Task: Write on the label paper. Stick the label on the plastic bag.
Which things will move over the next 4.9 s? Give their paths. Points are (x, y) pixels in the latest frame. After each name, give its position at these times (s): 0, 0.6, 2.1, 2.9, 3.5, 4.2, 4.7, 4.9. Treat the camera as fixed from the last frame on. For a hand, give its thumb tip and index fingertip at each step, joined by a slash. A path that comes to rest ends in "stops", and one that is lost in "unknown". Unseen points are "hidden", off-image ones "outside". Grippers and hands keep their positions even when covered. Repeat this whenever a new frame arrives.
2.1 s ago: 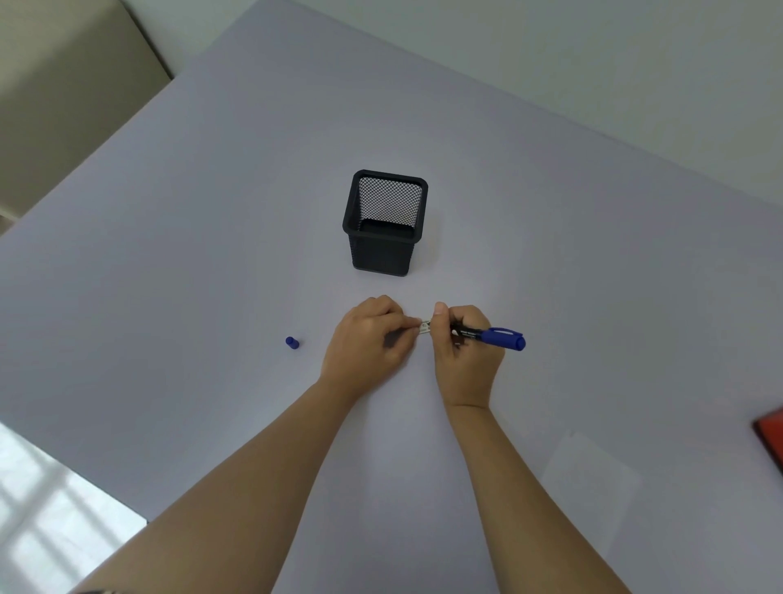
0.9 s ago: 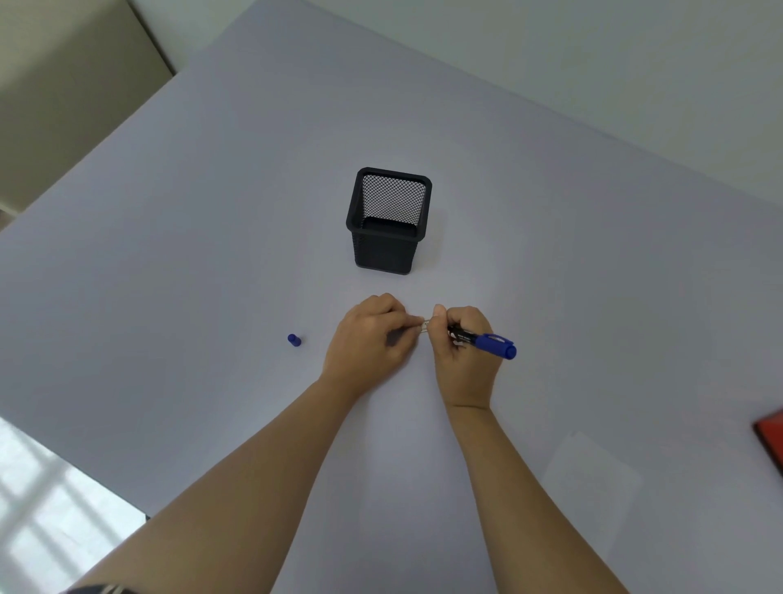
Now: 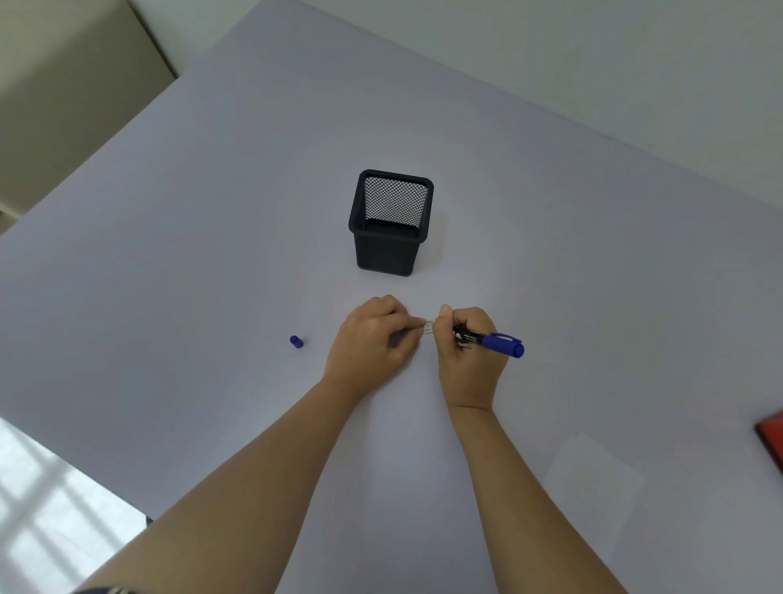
blue marker pen: (481, 339) (482, 340) (549, 353) (549, 390) (538, 407) (516, 421) (495, 378) (460, 331)
small blue marker cap: (296, 342) (296, 342) (296, 342) (343, 368) (408, 404) (394, 452) (371, 397) (368, 342)
left hand: (419, 326)/(421, 322) (418, 326)/(421, 323) (414, 324)/(421, 320) (329, 356)/(335, 347) (393, 387)/(412, 382) (374, 427)/(381, 482) (355, 338)/(322, 431) (350, 300)/(357, 358)
right hand: (447, 309)/(446, 330) (448, 309)/(445, 330) (541, 329)/(513, 349) (521, 354)/(524, 386) (506, 375)/(510, 403) (464, 377)/(507, 453) (494, 325)/(474, 359) (561, 286)/(532, 301)

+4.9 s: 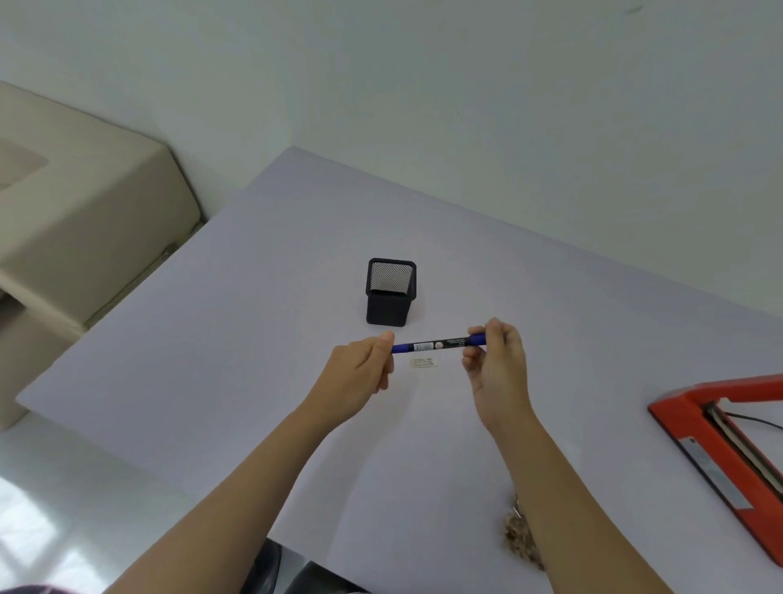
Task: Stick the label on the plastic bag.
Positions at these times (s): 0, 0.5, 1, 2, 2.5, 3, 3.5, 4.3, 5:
blue marker pen: (445, 343) (394, 278) (402, 281) stops
small white written label: (423, 363) (423, 363) (423, 363) (426, 361) (455, 343) (515, 363) (521, 382) (519, 387) (514, 392)
left hand: (386, 326)/(389, 361) (355, 329)/(360, 284) (358, 339)/(367, 305) (400, 388)/(404, 377) (435, 347)/(435, 322) (495, 372)/(483, 324) (494, 389)/(501, 356) (499, 391)/(505, 373) (483, 374)/(499, 370)
right hand: (493, 310)/(480, 319) (395, 247)/(394, 259) (429, 280)/(436, 267) (430, 361)/(432, 358) (467, 350)/(471, 346) (520, 373)/(538, 369) (526, 391)/(542, 389) (531, 398)/(545, 396) (538, 397)/(537, 397)

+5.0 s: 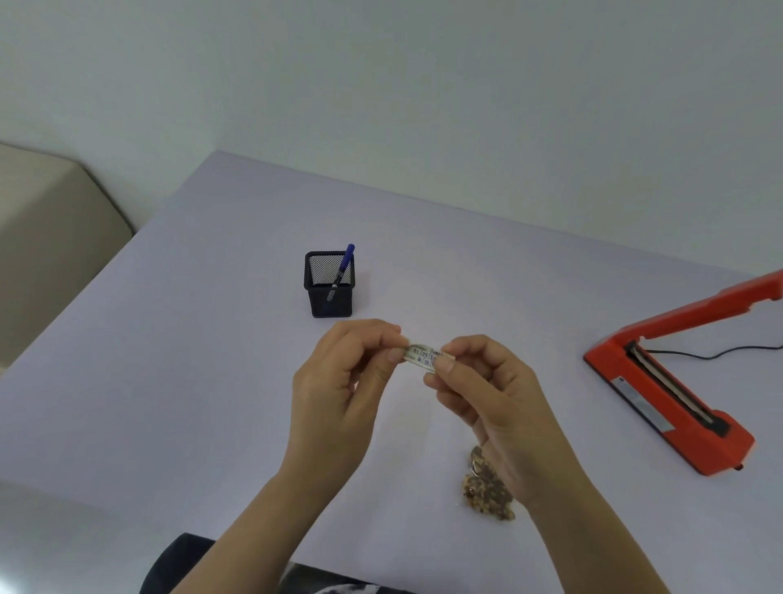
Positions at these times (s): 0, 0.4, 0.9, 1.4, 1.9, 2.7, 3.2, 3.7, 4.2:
small white written label: (423, 358) (428, 372) (432, 356) (436, 358) (433, 355) (408, 339) (320, 367) (302, 383) (462, 402)
white label backing paper: hidden hidden hidden (428, 344) (419, 342) (414, 331) (359, 365) (331, 363) (331, 363)
left hand: (393, 345)/(407, 339) (403, 350)/(414, 347) (395, 346)/(408, 340) (402, 347)/(414, 341) (395, 345)/(413, 342) (386, 329)/(389, 328) (302, 374)/(304, 368) (286, 390)/(291, 384) (443, 402)/(446, 399)
right hand: (442, 358)/(441, 358) (434, 353)/(410, 353) (441, 351)/(429, 346) (446, 354)/(436, 337) (453, 361)/(432, 344) (437, 338)/(421, 330) (370, 355)/(362, 357) (354, 343)/(350, 343) (534, 420)/(530, 406)

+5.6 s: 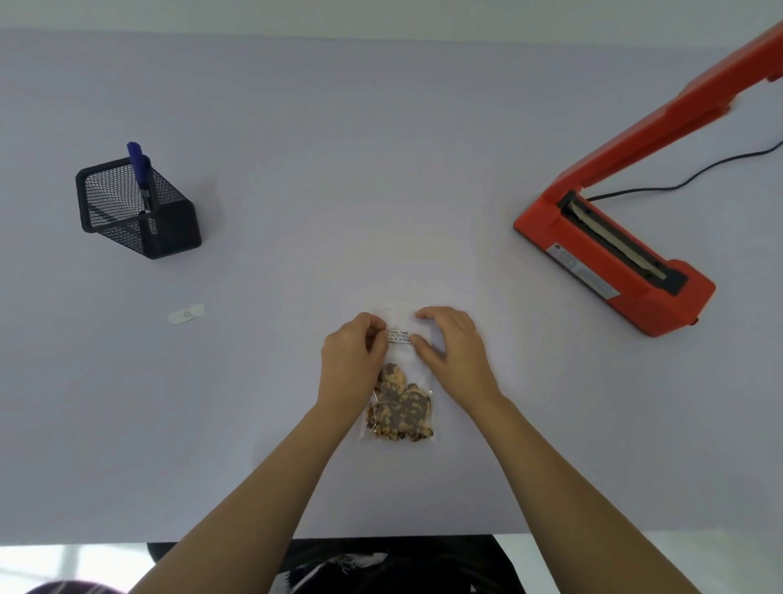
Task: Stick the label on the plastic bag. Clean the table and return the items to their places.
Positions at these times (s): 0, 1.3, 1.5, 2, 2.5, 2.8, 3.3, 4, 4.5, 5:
small white written label: (399, 336) (397, 338) (393, 337) (397, 338) (398, 339) (398, 339) (376, 276) (371, 66) stops
clear plastic bag of brown dried food: (399, 387) (399, 387) (399, 387) (399, 387) (399, 387) (399, 387) (382, 328) (372, 115) (376, 102) (376, 101)
left hand: (380, 331)/(383, 329) (380, 353)/(381, 338) (375, 350)/(383, 339) (373, 351)/(382, 332) (369, 348)/(387, 333) (366, 375)/(357, 347) (355, 342)/(339, 314) (346, 104)/(334, 96) (353, 86)/(342, 80) (229, 90)/(169, 43)
right hand: (414, 334)/(415, 314) (415, 330)/(417, 316) (410, 331)/(418, 317) (409, 329)/(418, 316) (424, 322)/(421, 311) (444, 368)/(453, 340) (395, 352)/(415, 319) (382, 111)/(401, 92) (383, 98)/(405, 84) (337, 169)/(352, 148)

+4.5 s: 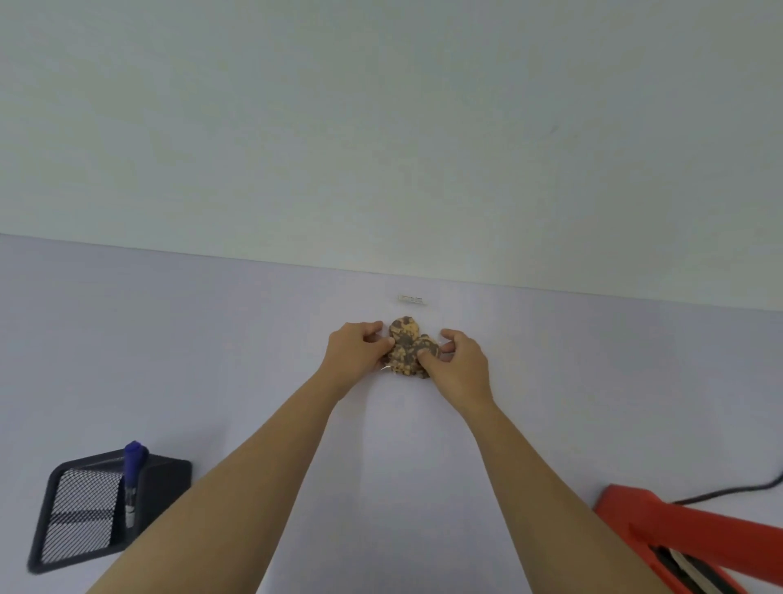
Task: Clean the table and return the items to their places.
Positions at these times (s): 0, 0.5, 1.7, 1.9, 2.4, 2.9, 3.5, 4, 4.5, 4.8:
blue marker pen: (131, 484) (131, 484) (359, 254) (360, 248) (348, 262) stops
black mesh pen holder: (108, 506) (108, 506) (346, 257) (347, 253) (338, 275) stops
left hand: (390, 337)/(377, 320) (257, 389)/(202, 342) (371, 271)/(320, 251) (376, 267)/(308, 240) (242, 483)/(228, 433) outside outside outside outside outside
right hand: (420, 350)/(442, 330) (363, 439)/(381, 402) (370, 446)/(379, 397) (371, 446)/(379, 398) (349, 493)/(372, 438) outside outside outside outside outside

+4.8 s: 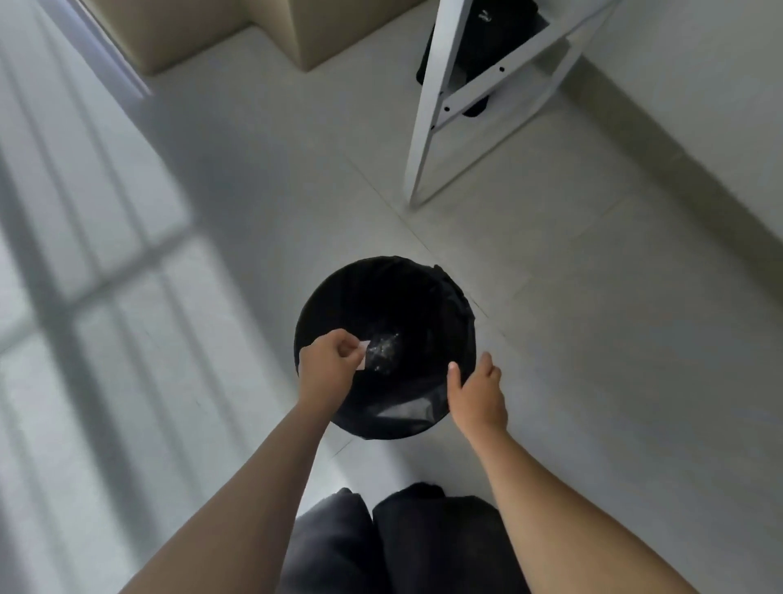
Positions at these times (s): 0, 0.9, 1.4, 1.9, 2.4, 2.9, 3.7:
white label backing paper: (362, 354) (412, 433) hidden hidden hidden hidden hidden
left hand: (360, 345)/(361, 346) (423, 231)/(439, 254) unknown
right hand: (456, 363)/(487, 353) (666, 343)/(605, 368) unknown

